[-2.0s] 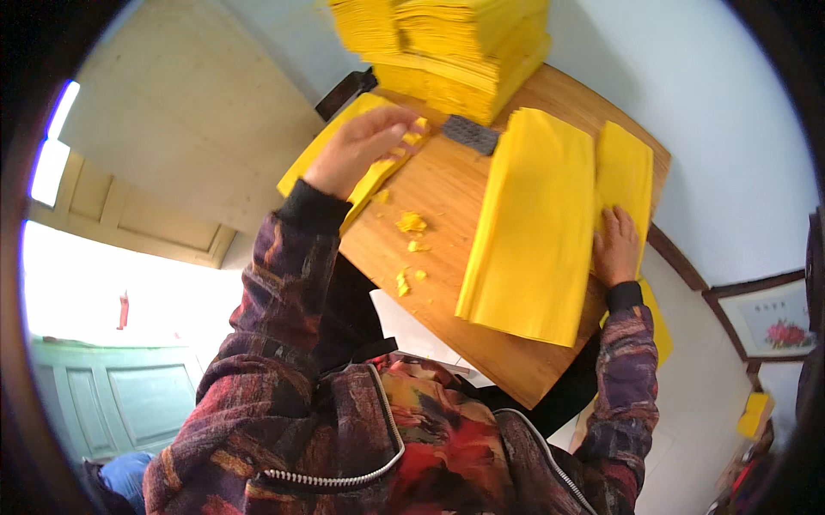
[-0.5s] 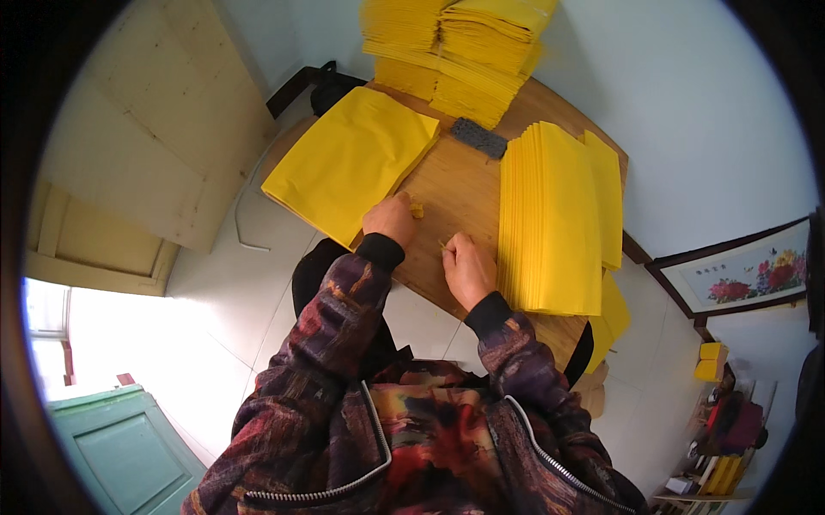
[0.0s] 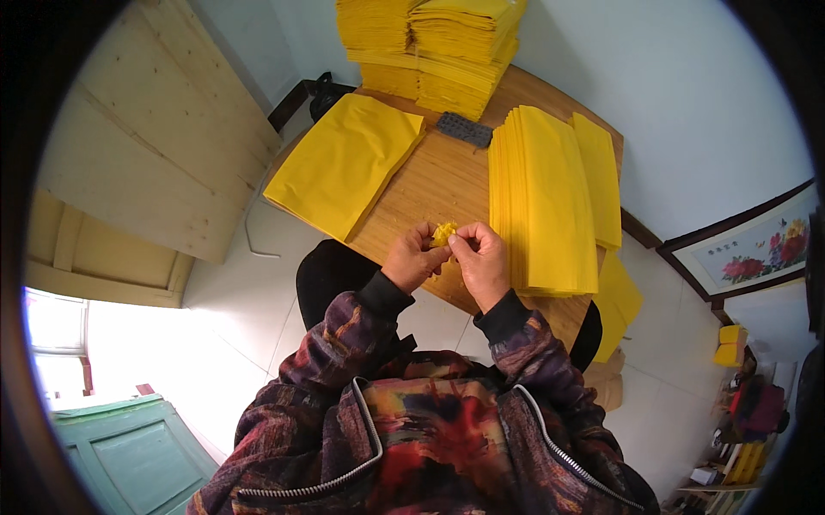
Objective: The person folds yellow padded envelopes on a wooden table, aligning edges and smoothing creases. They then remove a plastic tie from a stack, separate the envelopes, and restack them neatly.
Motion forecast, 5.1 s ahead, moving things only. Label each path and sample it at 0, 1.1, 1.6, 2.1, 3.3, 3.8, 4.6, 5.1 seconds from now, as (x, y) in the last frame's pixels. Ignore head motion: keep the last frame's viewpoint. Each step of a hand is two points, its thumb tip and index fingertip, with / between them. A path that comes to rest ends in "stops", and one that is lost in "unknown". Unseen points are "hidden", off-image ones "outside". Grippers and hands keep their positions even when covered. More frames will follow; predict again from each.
thick stack of yellow envelopes: (544, 200) (538, 223) (554, 212) (549, 207) (551, 206) (548, 211) (547, 218) (542, 206)
clump of yellow paper scraps: (443, 234) (592, 267) (604, 251) (538, 138) (544, 136) (538, 165) hidden hidden
left hand: (450, 248)/(448, 240) (535, 197)/(570, 196) (528, 183)/(542, 180) (511, 182)/(517, 173) (515, 182)/(520, 172) (517, 180)/(522, 172) (552, 192)/(571, 190) (541, 226)/(547, 187)
right hand: (450, 238)/(455, 240) (614, 272)/(617, 273) (625, 253)/(626, 256) (537, 145)/(542, 150) (549, 141)/(552, 148) (544, 164)/(547, 159) (584, 218)/(580, 213) (560, 223)/(570, 202)

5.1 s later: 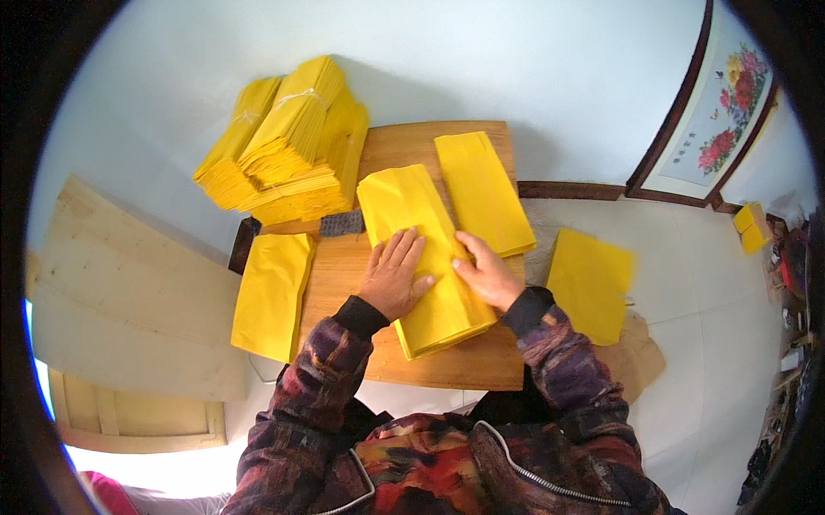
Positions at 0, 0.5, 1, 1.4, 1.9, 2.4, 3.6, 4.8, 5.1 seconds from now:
thin stack of yellow envelopes: (482, 193) (480, 199) (483, 201) (500, 213) (498, 214) (521, 207) (434, 237) hidden hidden
left hand: (428, 278)/(419, 238) (438, 186)/(438, 150) (466, 175)/(462, 146) (473, 171)/(470, 172) (466, 190)/(469, 195) (493, 170)/(497, 175) (402, 198)/(401, 196) (450, 209)/(441, 184) (408, 196)/(392, 167)
right hand: (453, 261)/(460, 232) (514, 224)/(525, 222) (509, 227)/(523, 236) (526, 232)/(525, 231) (523, 231)/(518, 222) (547, 232)/(541, 214) (472, 261)/(468, 243) (448, 254)/(459, 219) (469, 206)/(465, 199)

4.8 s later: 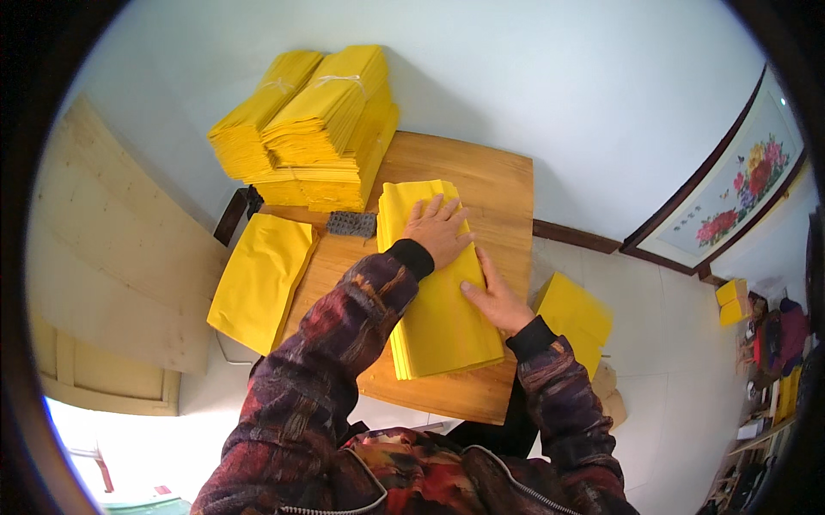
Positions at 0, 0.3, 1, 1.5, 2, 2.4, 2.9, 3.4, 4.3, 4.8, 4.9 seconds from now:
thick stack of yellow envelopes: (441, 290) (437, 281) (436, 276) (441, 292) (439, 311) (436, 295) (441, 265) (442, 273) (459, 269) stops
left hand: (469, 236)/(463, 208) (433, 215)/(423, 180) (404, 223)/(394, 209) (456, 241)/(444, 212) (447, 261)/(441, 229) (449, 260)/(439, 225) (417, 294)/(399, 278) (378, 271)/(389, 264) (390, 217)/(411, 222) (391, 212)/(410, 217) (392, 210)/(406, 214)
right hand: (462, 283)/(475, 248) (490, 238)/(482, 228) (468, 214)/(454, 208) (459, 228)/(464, 217) (458, 252)/(464, 234) (456, 247)/(464, 226) (476, 218)/(451, 225) (511, 246)/(484, 247) (494, 203)/(468, 212) stops

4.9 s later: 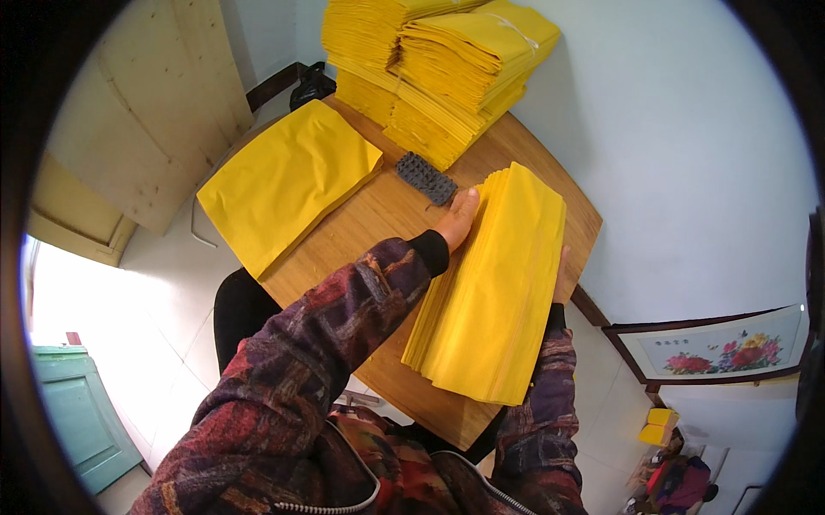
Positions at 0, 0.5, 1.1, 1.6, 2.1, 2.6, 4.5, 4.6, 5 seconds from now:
thick stack of yellow envelopes: (498, 281) (495, 279) (502, 273) (528, 191) (524, 185) (527, 184) (522, 148) stops
dark gray textured block: (425, 179) (425, 179) (425, 179) (425, 179) (401, 175) (381, 212) stops
left hand: (475, 191)/(475, 197) (451, 238)/(447, 229) (448, 369)/(445, 303) (478, 254)/(481, 193) (432, 220)/(437, 205) (480, 240)/(474, 189) (469, 168)/(462, 172) (470, 168)/(459, 173) (464, 175)/(448, 176)
right hand: (569, 246)/(531, 236) (570, 287)/(531, 272) (537, 344)/(510, 324) (562, 236)/(541, 219) (564, 228)/(544, 214) (561, 220)/(540, 208) (552, 174)/(531, 165) (552, 175)/(532, 166) (558, 188)/(538, 179)

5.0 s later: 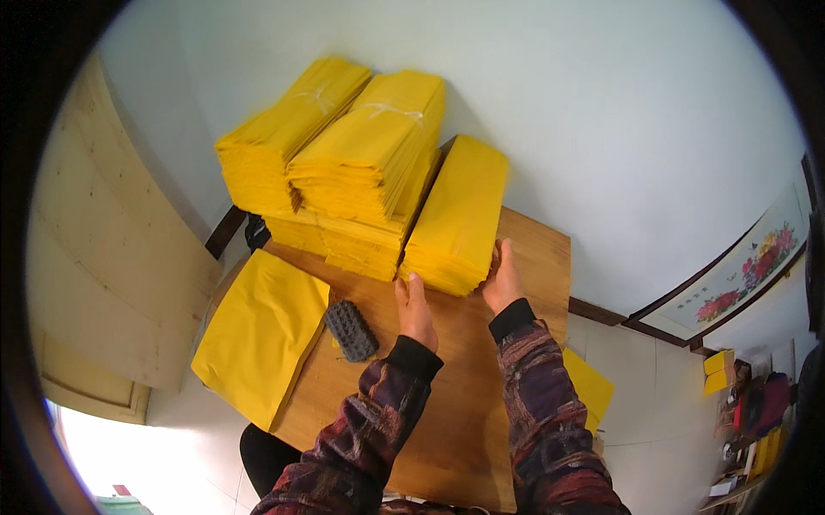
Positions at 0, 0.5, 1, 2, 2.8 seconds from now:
left hand: (412, 274)/(402, 276) (434, 324)/(420, 306) (457, 327)/(448, 293) (462, 245)/(458, 212) (449, 178)/(436, 167)
right hand: (509, 238)/(488, 236) (457, 168)/(470, 151) (440, 184)/(452, 171) (498, 196)/(496, 192) (497, 185)/(485, 180)

